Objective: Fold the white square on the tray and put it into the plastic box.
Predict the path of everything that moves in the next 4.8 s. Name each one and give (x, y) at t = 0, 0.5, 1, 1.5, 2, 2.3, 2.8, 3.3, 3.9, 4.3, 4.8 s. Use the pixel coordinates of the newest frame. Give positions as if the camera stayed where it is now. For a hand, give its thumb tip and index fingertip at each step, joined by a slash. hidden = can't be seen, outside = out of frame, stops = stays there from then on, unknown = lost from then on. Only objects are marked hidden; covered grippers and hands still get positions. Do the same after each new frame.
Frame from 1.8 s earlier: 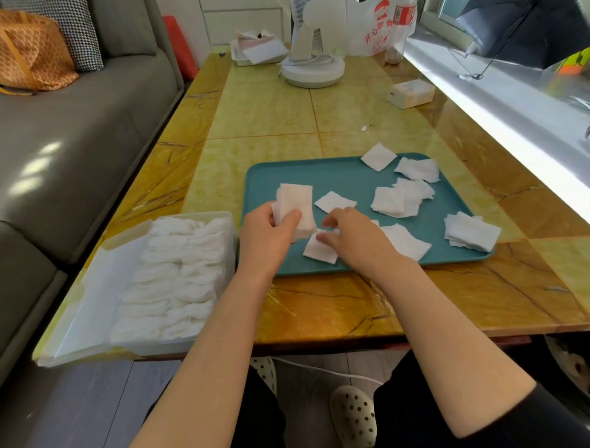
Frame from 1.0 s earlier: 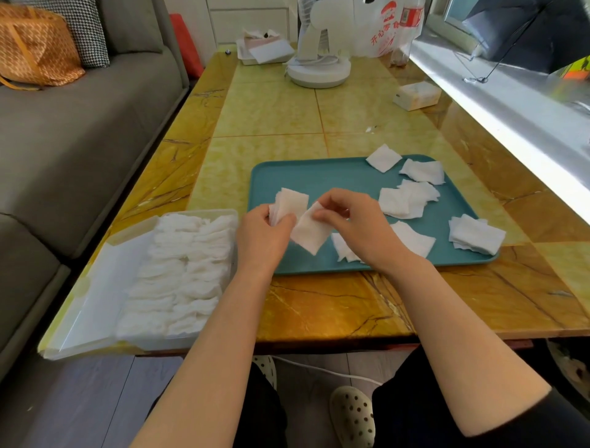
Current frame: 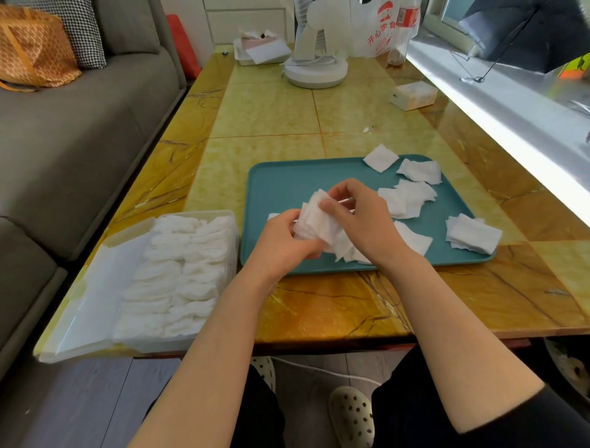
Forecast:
stack of white cotton squares: (316, 220) (311, 215) (284, 185) (213, 202) (206, 222) (207, 218) hidden hidden hidden hidden hidden
white cotton square stack: (273, 217) (273, 217) (273, 217) (273, 217) (273, 217) (273, 217) (274, 221) (275, 225) (295, 200) (295, 192) (293, 191)
left hand: (324, 248)/(321, 219) (302, 218)/(310, 208) (213, 197)/(220, 200) (219, 222)/(214, 241) (218, 231)/(221, 228) (219, 233)/(223, 230) (219, 228)/(211, 221) (214, 227)/(222, 210) (294, 200)/(269, 178) (286, 197)/(286, 199) (285, 197)/(295, 193)
right hand: (321, 197)/(326, 193) (303, 212)/(308, 216) (285, 185)/(290, 181) (210, 214)/(213, 205) (218, 210)/(221, 218) (215, 213)/(215, 216) (213, 224)/(214, 223) (277, 221)/(273, 201) (297, 194)/(314, 211) (340, 186)/(339, 180) (332, 202)/(338, 200)

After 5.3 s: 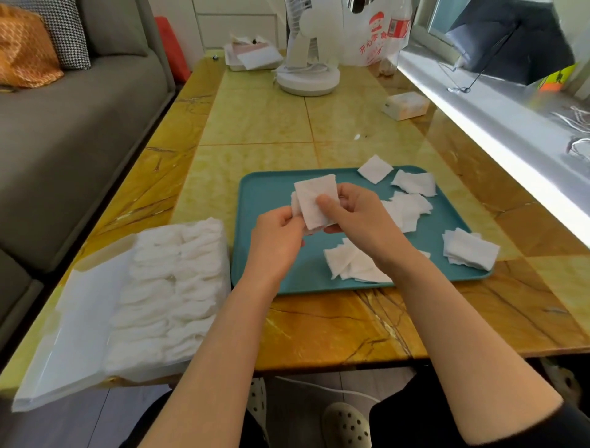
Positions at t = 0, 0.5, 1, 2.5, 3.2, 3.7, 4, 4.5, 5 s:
white cotton square stack: (302, 207) (314, 209) (311, 209) (306, 206) (311, 207) (305, 203) (317, 207) (313, 206) (328, 211)
white cotton square: (341, 259) (341, 259) (344, 258) (342, 214) (331, 228) (322, 220) (329, 230) (334, 228) (336, 213)
left hand: (307, 213)/(320, 217) (329, 195)/(322, 223) (312, 206)/(307, 229) (299, 208)/(313, 219) (318, 208)/(319, 226) (304, 209)/(307, 212) (314, 212)/(313, 229) (308, 212)/(310, 231) (321, 216)/(334, 223)
right hand: (318, 197)/(312, 200) (314, 207)/(318, 211) (334, 264)/(328, 250) (349, 202)/(350, 204) (330, 208)/(327, 205) (346, 199)/(345, 189) (329, 217)/(336, 197) (327, 209)/(330, 213) (331, 200)/(333, 203)

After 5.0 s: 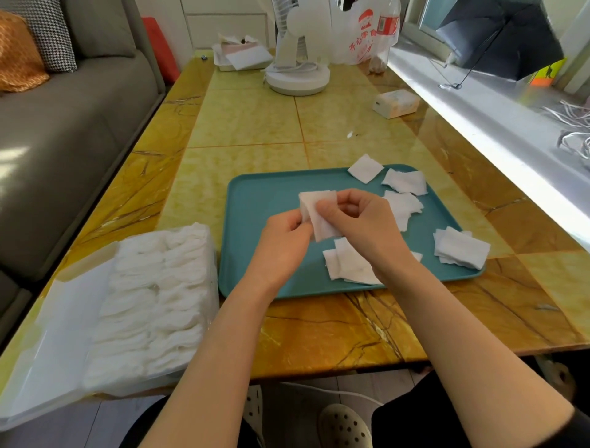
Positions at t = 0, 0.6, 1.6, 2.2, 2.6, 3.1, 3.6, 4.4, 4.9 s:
white cotton square stack: (316, 213) (309, 219) (308, 228) (325, 234) (330, 235) (313, 224) (309, 226) (313, 222) (326, 223)
white cotton square: (352, 256) (352, 256) (338, 211) (340, 236) (336, 242) hidden hidden hidden hidden
white cotton square: (416, 257) (416, 257) (416, 257) (416, 257) (396, 246) (377, 236) (363, 228) (340, 231) (346, 227)
left hand: (309, 218)/(323, 226) (303, 214)/(306, 224) (308, 224)/(306, 243) (331, 231)/(327, 252) (344, 212)/(339, 244) (309, 220)/(303, 245) (304, 222)/(297, 243) (321, 218)/(320, 240) (326, 196)/(336, 230)
right hand: (318, 202)/(321, 205) (348, 252)/(347, 230) (337, 211)/(336, 208) (331, 228)/(340, 218) (330, 227)/(335, 214) (354, 267)/(346, 222) (361, 212)/(354, 213) (329, 211)/(326, 208) (336, 201)/(344, 216)

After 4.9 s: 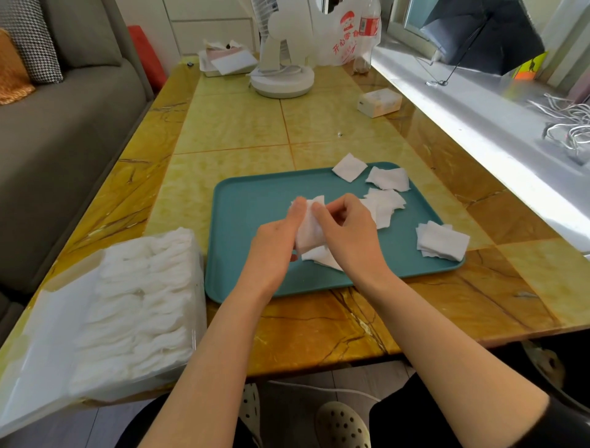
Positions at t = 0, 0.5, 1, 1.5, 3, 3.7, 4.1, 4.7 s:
white cotton square stack: (307, 223) (288, 220) (282, 226) (281, 228) (289, 220) (304, 242) (297, 228) (298, 215)
white cotton square: hidden (318, 242) (305, 253) (324, 203) hidden hidden hidden hidden
white cotton square: (326, 258) (326, 258) (326, 258) (326, 258) (329, 251) (335, 249) (314, 210) hidden
left hand: (305, 196)/(318, 228) (283, 216)/(281, 239) (276, 223)/(275, 247) (275, 226)/(281, 240) (283, 221)/(284, 239) (295, 235)/(303, 240) (294, 217)/(306, 226) (295, 213)/(298, 234)
right hand: (316, 201)/(324, 215) (311, 238)/(314, 216) (306, 240)/(305, 220) (340, 198)/(341, 195) (326, 255)/(333, 237) (324, 229)/(329, 230) (319, 205)/(321, 196) (318, 204)/(319, 205)

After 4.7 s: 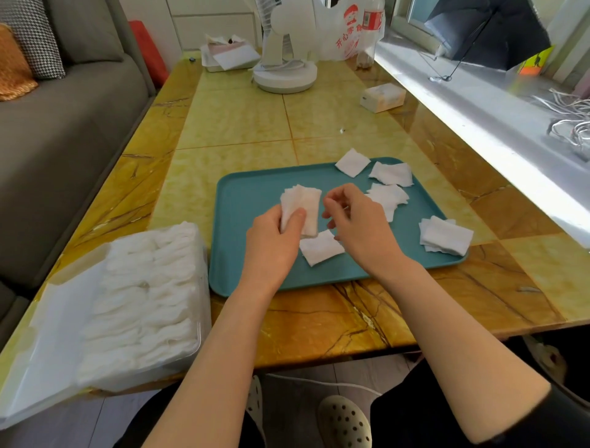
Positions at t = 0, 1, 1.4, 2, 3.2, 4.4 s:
white cotton square stack: (301, 209) (301, 214) (316, 221) (325, 225) (319, 221) (318, 219)
white cotton square: (321, 248) (315, 227) (326, 226) hidden hidden hidden
small pile of white cotton squares: (446, 235) (446, 235) (446, 235) (466, 238) (371, 243) (362, 241)
white cotton square: hidden hidden hidden hidden (371, 200) (322, 220)
left hand: (298, 207)/(302, 227) (310, 214)/(304, 229) (313, 230)/(321, 237) (322, 228)/(318, 240) (317, 223)/(317, 231) (319, 214)/(321, 225)
right hand: (321, 198)/(322, 199) (311, 217)/(315, 211) (320, 212)/(329, 208) (392, 228)/(413, 207) (369, 194)/(365, 194) (356, 247)/(365, 228)

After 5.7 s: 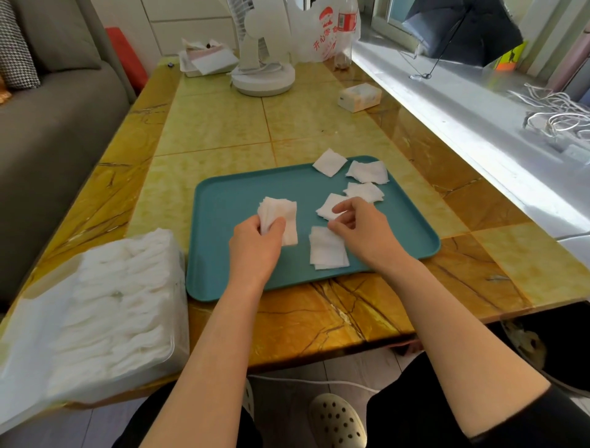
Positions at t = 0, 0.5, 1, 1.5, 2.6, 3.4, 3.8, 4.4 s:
white cotton square stack: (278, 220) (280, 221) (292, 218) (288, 213) (275, 218) (292, 221) (260, 207) (265, 200)
small pile of white cotton squares: (328, 248) (325, 252) (312, 219) hidden hidden hidden hidden hidden
white cotton square: (333, 207) (331, 223) (331, 223) (331, 223) (323, 221) (313, 241) (305, 216) (273, 193)
left hand: (278, 216)/(281, 225) (279, 217)/(282, 226) (300, 218)/(304, 231) (291, 206)/(294, 220) (275, 212)/(278, 224) (302, 211)/(308, 228) (258, 193)/(267, 208) (261, 192)/(279, 202)
right hand: (326, 217)/(332, 205) (320, 249)/(330, 242) (301, 228)/(310, 208) (318, 216)/(323, 195) (320, 214)/(330, 216) (294, 228)/(302, 222) (308, 213)/(316, 219) (272, 201)/(274, 210)

